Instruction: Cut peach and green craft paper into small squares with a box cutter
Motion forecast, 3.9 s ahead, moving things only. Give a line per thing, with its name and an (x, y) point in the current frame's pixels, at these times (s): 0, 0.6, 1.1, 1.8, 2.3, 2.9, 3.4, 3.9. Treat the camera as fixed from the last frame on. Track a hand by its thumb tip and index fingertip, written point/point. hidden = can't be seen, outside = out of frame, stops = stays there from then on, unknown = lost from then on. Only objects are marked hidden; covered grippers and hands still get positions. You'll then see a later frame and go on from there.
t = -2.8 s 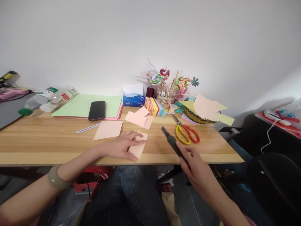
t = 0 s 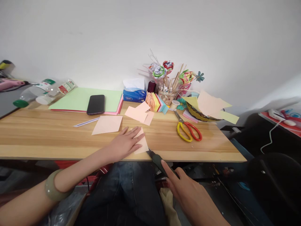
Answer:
dark green box cutter: (161, 165) (160, 161) (158, 156) (156, 145) (154, 138) (180, 139) (192, 122) (190, 129)
peach paper piece: (140, 141) (139, 140) (139, 139) (139, 139) (139, 139) (137, 138) (138, 112) (137, 113)
peach paper piece: (108, 124) (108, 124) (108, 124) (108, 124) (108, 124) (108, 124) (108, 124) (120, 140)
right hand: (172, 178)/(163, 162) (168, 172)/(160, 156) (165, 165)/(159, 151) (161, 154)/(156, 141) (157, 145)/(154, 134) (186, 151)/(181, 135) (193, 130)/(194, 121) (153, 147)/(148, 134)

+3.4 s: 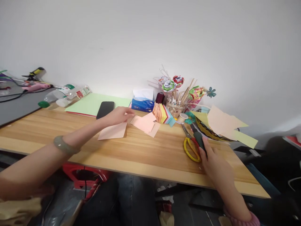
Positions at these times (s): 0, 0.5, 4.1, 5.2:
dark green box cutter: (200, 140) (197, 146) stops
peach paper piece: (113, 131) (122, 152) (129, 152) (130, 152)
left hand: (134, 117)/(134, 116) (117, 156)/(125, 151) (113, 159)/(118, 156) (118, 169)/(127, 160)
right hand: (200, 149)/(202, 139) (155, 163)/(151, 148) (143, 149)/(141, 159) (130, 172)/(130, 159)

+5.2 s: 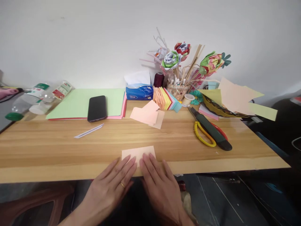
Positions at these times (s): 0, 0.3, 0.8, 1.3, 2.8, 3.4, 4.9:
dark green box cutter: (211, 129) (211, 129) (211, 129) (205, 123) (208, 118) (162, 179) (161, 173)
peach paper piece: (138, 156) (138, 158) (138, 158) (117, 155) (131, 152) stops
left hand: (129, 177)/(136, 165) (119, 176)/(127, 165) (118, 177)/(127, 166) (117, 162)/(129, 153) (136, 174)/(135, 145) (129, 151)/(134, 141) (134, 160)/(137, 143)
right hand: (143, 176)/(140, 161) (155, 176)/(152, 161) (146, 184)/(148, 164) (199, 138)/(206, 127) (216, 134)/(217, 121) (175, 203)/(164, 180) (171, 192)/(162, 173)

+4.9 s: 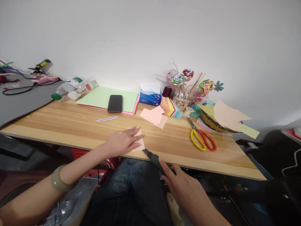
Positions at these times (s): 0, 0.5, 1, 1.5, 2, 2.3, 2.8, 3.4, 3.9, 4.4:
dark green box cutter: (158, 163) (157, 160) (155, 155) (155, 153) (155, 153) (155, 154) (154, 150) (151, 143) (153, 134) (197, 131)
peach paper piece: (137, 141) (137, 140) (137, 140) (137, 140) (137, 140) (137, 140) (138, 139) (138, 139) (137, 140) (139, 133)
left hand: (140, 145)/(144, 135) (140, 144)/(142, 133) (140, 144)/(142, 133) (140, 143)/(142, 133) (139, 142)/(140, 129) (138, 141)/(141, 131) (138, 141)/(140, 129) unknown
right hand: (165, 175)/(160, 160) (162, 170)/(157, 155) (160, 165)/(155, 151) (160, 162)/(155, 148) (161, 163)/(156, 149) (160, 164)/(156, 149) (158, 160)/(154, 146) (153, 150)/(151, 138) (156, 142)/(155, 132) (195, 133)/(195, 126)

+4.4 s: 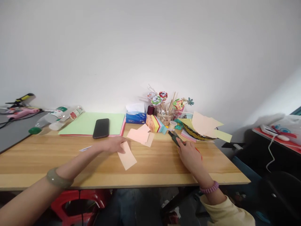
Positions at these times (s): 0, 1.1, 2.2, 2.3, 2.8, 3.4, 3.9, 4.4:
peach paper piece: (127, 156) (139, 143) hidden hidden hidden hidden hidden hidden
pile of small peach paper pieces: (142, 136) (145, 145) (140, 146) (141, 145) (140, 145) (142, 142) (143, 135) hidden
left hand: (125, 150)/(127, 147) (136, 147)/(138, 139) (132, 145)/(133, 146) (134, 145)/(134, 144) (137, 144)/(139, 138) (134, 141)/(136, 129) (137, 133)/(140, 121) (142, 130)/(143, 126)

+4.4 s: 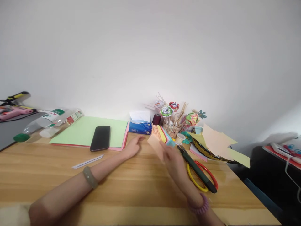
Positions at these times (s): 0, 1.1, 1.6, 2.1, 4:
left hand: (146, 143)/(147, 138) (149, 144)/(152, 144) unknown

